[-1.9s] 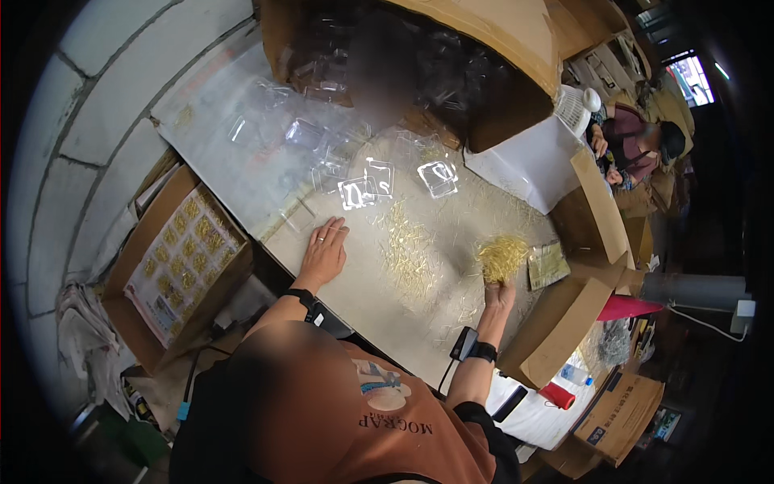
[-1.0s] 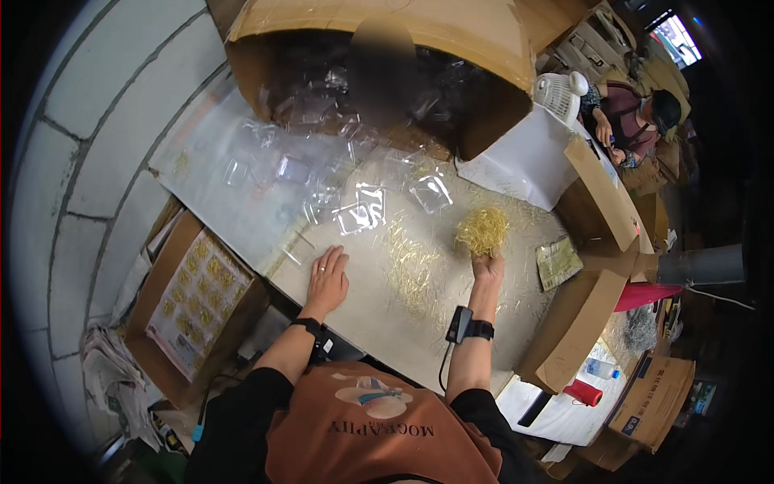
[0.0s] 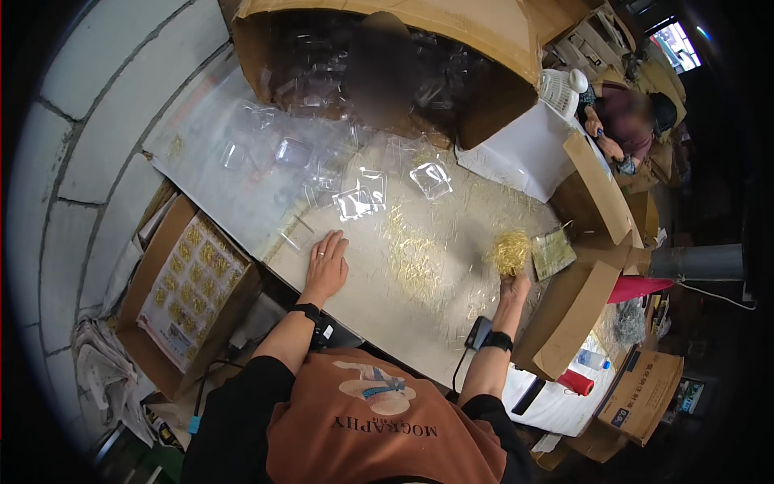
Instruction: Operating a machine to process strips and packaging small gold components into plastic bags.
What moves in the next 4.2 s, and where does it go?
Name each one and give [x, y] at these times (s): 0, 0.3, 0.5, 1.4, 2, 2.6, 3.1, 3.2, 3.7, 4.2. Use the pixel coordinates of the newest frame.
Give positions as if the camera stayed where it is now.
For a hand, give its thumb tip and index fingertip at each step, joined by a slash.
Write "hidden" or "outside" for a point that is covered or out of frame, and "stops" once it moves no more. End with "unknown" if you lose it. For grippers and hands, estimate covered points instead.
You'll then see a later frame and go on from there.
tangled bunch of gold clips: [510, 252] [515, 250] [514, 250] [517, 240] [503, 241] [529, 294] [516, 287] [524, 275] [501, 248] [512, 244]
right hand: [513, 260]/[515, 254] [512, 264]/[510, 256] [506, 263]/[508, 254] [510, 254]/[512, 243] [500, 254]/[499, 246] [525, 303]/[525, 296] [520, 297]/[521, 291] [520, 285]/[520, 279] [507, 255]/[507, 246] [513, 253]/[512, 245]

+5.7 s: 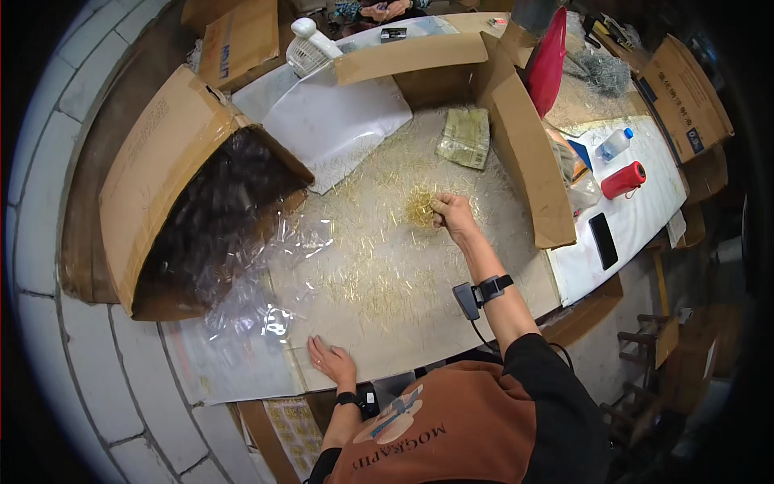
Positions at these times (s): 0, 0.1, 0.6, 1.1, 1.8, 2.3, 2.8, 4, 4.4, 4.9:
tangled bunch of gold clips: [423, 207] [417, 204] [417, 227] [451, 244] [471, 255] [473, 231] [360, 279] [455, 235] [468, 237] [479, 239]
right hand: [429, 201]/[428, 205] [428, 200]/[427, 204] [427, 213]/[424, 215] [466, 238]/[461, 239] [483, 256]/[485, 241] [480, 232]/[471, 223] [374, 280]/[373, 283] [452, 232]/[443, 229] [477, 232]/[475, 230] [486, 234]/[483, 234]

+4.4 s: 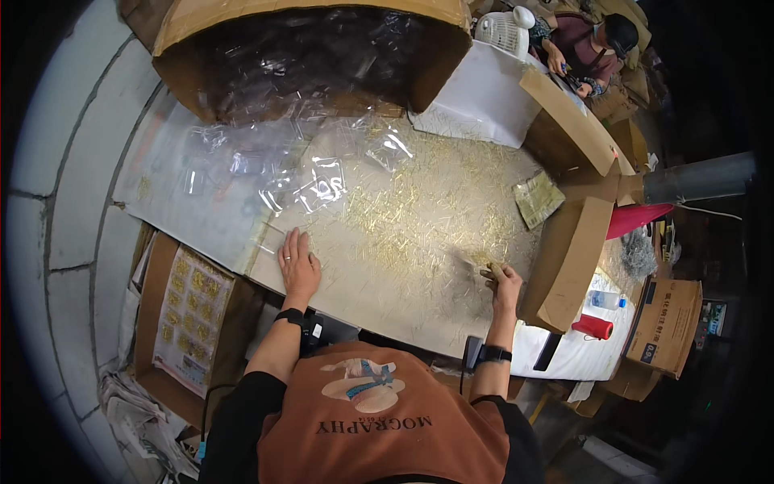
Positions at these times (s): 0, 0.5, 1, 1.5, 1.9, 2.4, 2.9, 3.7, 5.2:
tangled bunch of gold clips: [483, 264] [489, 272] [478, 278] [452, 282] [391, 270] hidden hidden hidden hidden
clear plastic blister tray: hidden hidden hidden hidden hidden hidden hidden [302, 269] [313, 368]
left hand: [310, 256]/[303, 235] [309, 255]/[302, 233] [311, 259]/[302, 232] [310, 264]/[315, 253] [315, 276]/[319, 266] [301, 284]/[303, 278] [280, 296]/[284, 291] [289, 249]/[303, 242] [306, 354]/[315, 353]
right hand: [493, 267]/[492, 264] [498, 273]/[494, 271] [486, 275]/[483, 273] [447, 280]/[444, 273] [389, 272]/[390, 262] [404, 184]/[410, 187] [391, 182]/[391, 184] [324, 275]/[323, 276] [311, 374]/[313, 366]

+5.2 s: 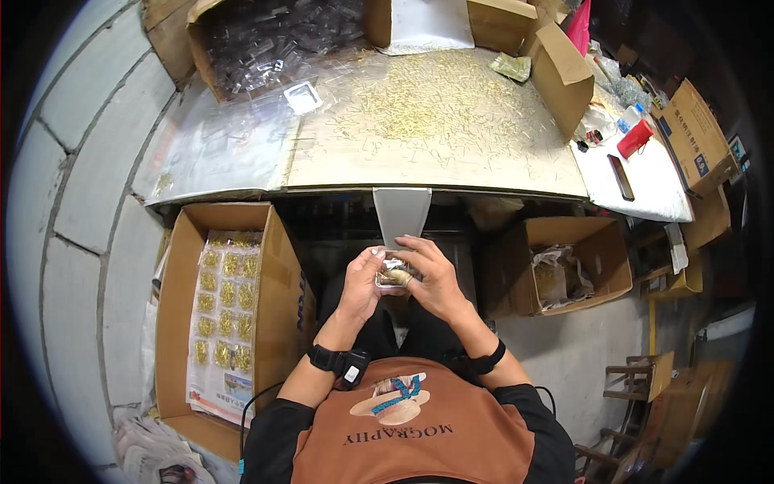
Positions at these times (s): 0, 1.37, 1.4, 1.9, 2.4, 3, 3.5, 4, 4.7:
clear plastic blister tray: [395, 270] [348, 273] [348, 275] [397, 278] [400, 274] stops
left hand: [378, 252]/[390, 252] [334, 267]/[341, 261] [334, 267]/[341, 262] [383, 252]/[396, 254] [384, 253]/[398, 256] [390, 265]/[399, 261] [388, 254]/[399, 256] [387, 257]/[401, 258] [386, 254]/[406, 256]
right hand: [396, 277]/[393, 257] [527, 162]/[539, 162] [503, 161]/[519, 157] [393, 197]/[410, 169] [413, 176]/[408, 164] [417, 174]/[418, 157] [414, 211]/[411, 188] [427, 191]/[414, 173] [415, 203]/[405, 182]

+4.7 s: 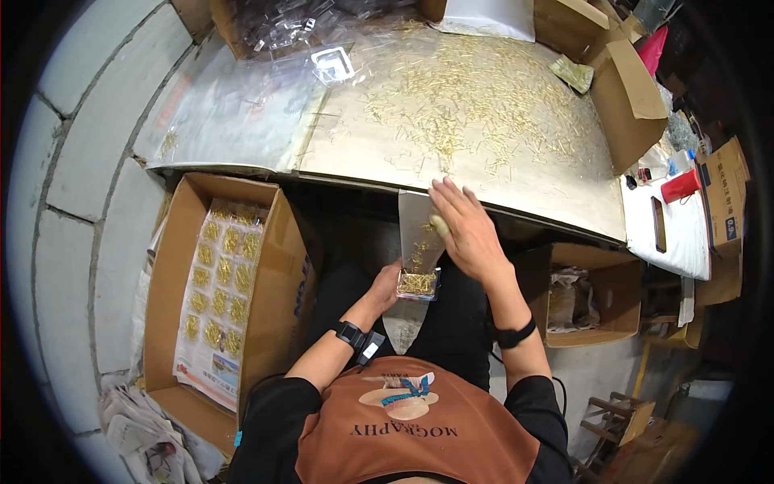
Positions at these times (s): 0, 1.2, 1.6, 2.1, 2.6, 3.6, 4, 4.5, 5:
clear plastic blister tray: [417, 284] [416, 283] [417, 282] [401, 295] [388, 292] [416, 283] [410, 284] [399, 286] [399, 288]
left hand: [402, 256]/[423, 262] [401, 258]/[418, 260] [405, 255]/[423, 260] [398, 278]/[405, 278] [381, 308]/[390, 275] [408, 257]/[424, 261] [398, 254]/[419, 264] [381, 282]/[398, 268] [399, 304]/[401, 268]
right hand: [447, 218]/[441, 191] [448, 207]/[450, 182] [457, 249]/[445, 228] [465, 290]/[457, 277] [460, 271]/[460, 254] [464, 245]/[449, 224] [472, 286]/[462, 273] [442, 287]/[438, 280] [417, 293]/[422, 293]

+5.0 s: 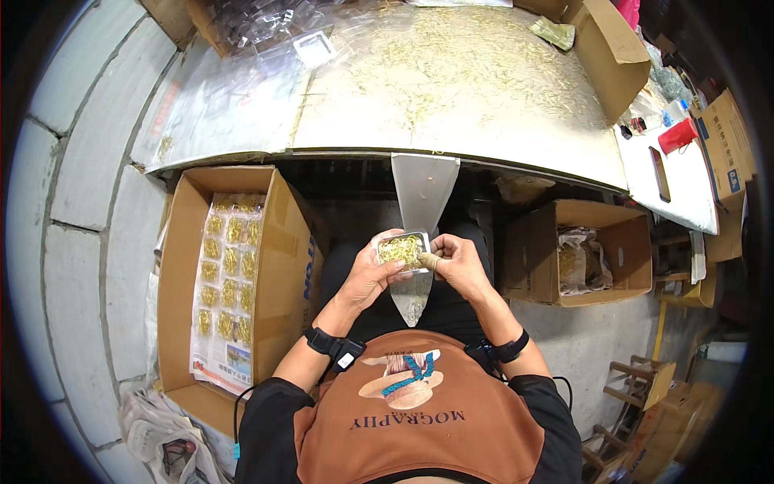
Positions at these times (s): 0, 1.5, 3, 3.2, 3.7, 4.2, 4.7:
clear plastic blister tray: [402, 252] [219, 333] hidden hidden hidden hidden hidden
clear plastic blister tray: hidden hidden [303, 104] [311, 98] [390, 256] [414, 246] [413, 247]
left hand: [402, 266]/[401, 232] [201, 331]/[211, 322] [299, 101]/[288, 104] [297, 104]/[293, 104] [374, 241]/[386, 241] [398, 218]/[423, 225] [398, 225]/[420, 231]
right hand: [421, 255]/[426, 255] [385, 230]/[370, 211] [456, 261]/[450, 246] [481, 242]/[475, 224] [420, 117]/[433, 95] [454, 189]/[441, 163] [478, 219]/[464, 199]

